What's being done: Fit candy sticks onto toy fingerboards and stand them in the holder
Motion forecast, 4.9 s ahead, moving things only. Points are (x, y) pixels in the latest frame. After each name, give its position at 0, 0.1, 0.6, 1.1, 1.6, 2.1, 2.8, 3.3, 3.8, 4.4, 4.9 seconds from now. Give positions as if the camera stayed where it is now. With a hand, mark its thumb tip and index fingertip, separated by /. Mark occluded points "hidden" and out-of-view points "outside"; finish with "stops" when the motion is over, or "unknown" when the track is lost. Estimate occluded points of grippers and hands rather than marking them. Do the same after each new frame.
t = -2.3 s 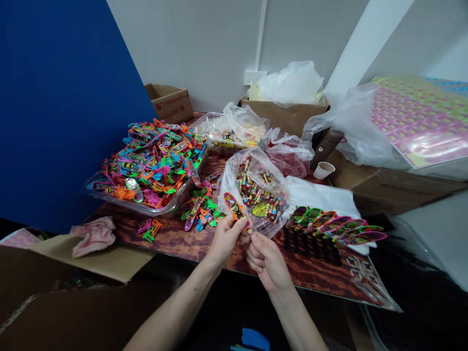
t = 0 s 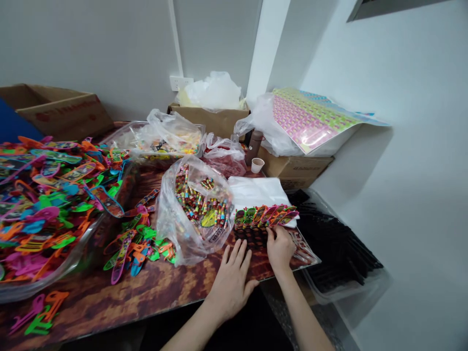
pink toy fingerboard: hidden hidden hidden hidden hidden hidden hidden (170, 253) (170, 248) (144, 256) (154, 252)
left hand: (257, 281)/(254, 251) (257, 281)/(255, 251) (259, 284)/(254, 252) (289, 216)/(285, 209) (288, 212)/(284, 210) (235, 262)/(241, 246) (114, 267)/(109, 254) (156, 273)/(163, 255) (169, 255)/(177, 253) (151, 251)/(162, 246) (161, 254)/(169, 244)
right hand: (271, 226)/(271, 227) (271, 227)/(271, 227) (277, 230)/(275, 228) (295, 216)/(293, 213) (292, 216)/(291, 212) (241, 268)/(237, 259) (177, 270)/(168, 272) (166, 255)/(170, 248) (174, 256)/(178, 246) (212, 226)/(205, 218) (196, 232)/(193, 233)

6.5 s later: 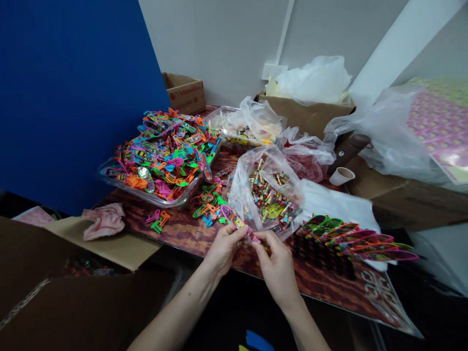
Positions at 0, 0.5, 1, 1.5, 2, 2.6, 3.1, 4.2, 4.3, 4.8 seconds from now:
pink toy fingerboard: (236, 221) (238, 219) (247, 223) (253, 226) (259, 229) (386, 266) (360, 247) hidden hidden hidden
colorful candy stick: (264, 245) (263, 249) (266, 251) (268, 252) (275, 266) (353, 273) hidden hidden hidden hidden
left hand: (250, 227)/(249, 232) (254, 228)/(250, 235) (262, 233)/(259, 238) (270, 241)/(265, 247) (276, 245)/(270, 251) (325, 272)/(324, 248) (299, 279)/(314, 263) (302, 280)/(314, 257) (291, 266)/(299, 251) (218, 216)/(219, 220)
right hand: (255, 241)/(250, 240) (263, 240)/(254, 241) (263, 253)/(259, 246) (271, 252)/(265, 263) (276, 256)/(267, 265) (351, 269)/(347, 266) (342, 252)/(339, 250) (350, 257)/(343, 253) unknown

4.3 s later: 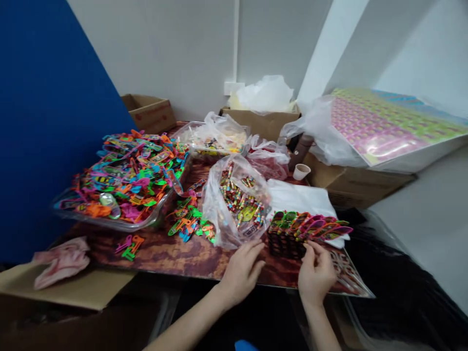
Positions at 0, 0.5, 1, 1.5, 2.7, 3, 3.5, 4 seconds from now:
green toy fingerboard: hidden hidden (210, 242) (205, 243) (219, 227) stops
colorful candy stick: hidden hidden (235, 231) (217, 249) (236, 243) (240, 252) (237, 251) (235, 252)
left hand: (261, 262)/(267, 245) (191, 229)/(194, 232) (203, 243)/(212, 238) (197, 249)/(202, 238) (222, 232)/(223, 230) (224, 232)/(225, 232) (226, 236)/(228, 234) (223, 233)/(227, 241)

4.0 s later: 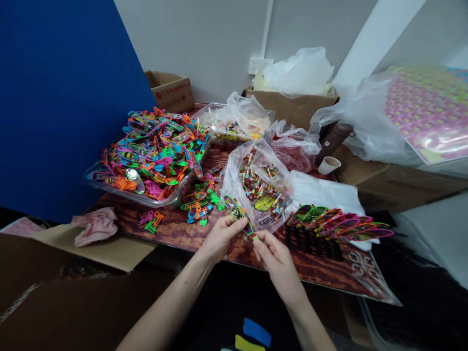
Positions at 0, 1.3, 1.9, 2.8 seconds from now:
green toy fingerboard: (239, 214) (247, 210) (262, 208) (321, 225)
colorful candy stick: (258, 241) (267, 240) (271, 234) hidden
left hand: (248, 221)/(249, 229) (262, 220)/(256, 235) (275, 222)/(264, 235) (265, 265)/(268, 257)
right hand: (256, 240)/(251, 247) (264, 241)/(259, 240) (266, 238)/(261, 235) (314, 233)/(313, 234)

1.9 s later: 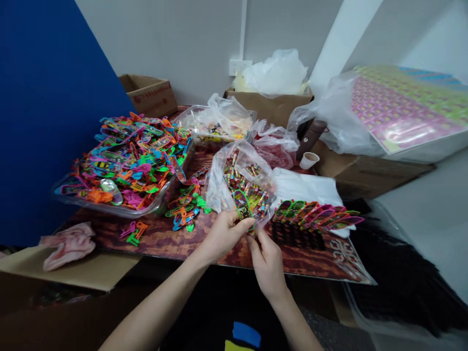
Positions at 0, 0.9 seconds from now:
green toy fingerboard: (244, 208) (303, 218)
left hand: (256, 221)/(246, 234) (251, 264)/(255, 255)
right hand: (249, 237)/(245, 235) (296, 227)/(297, 227)

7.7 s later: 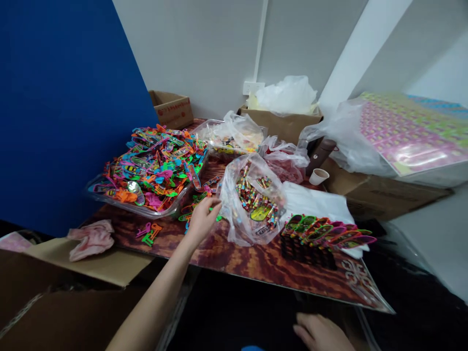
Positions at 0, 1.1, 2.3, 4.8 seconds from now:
blue toy fingerboard: hidden hidden (236, 230) (230, 215)
colorful candy stick: hidden (256, 203) (251, 248) (274, 238)
left hand: (220, 205)/(223, 204) (215, 182)/(218, 183) (249, 243)/(248, 253) (237, 217)/(243, 222)
right hand: (293, 323)/(300, 339) (252, 201)/(251, 204) (247, 240)/(246, 244) (264, 240)/(259, 233)

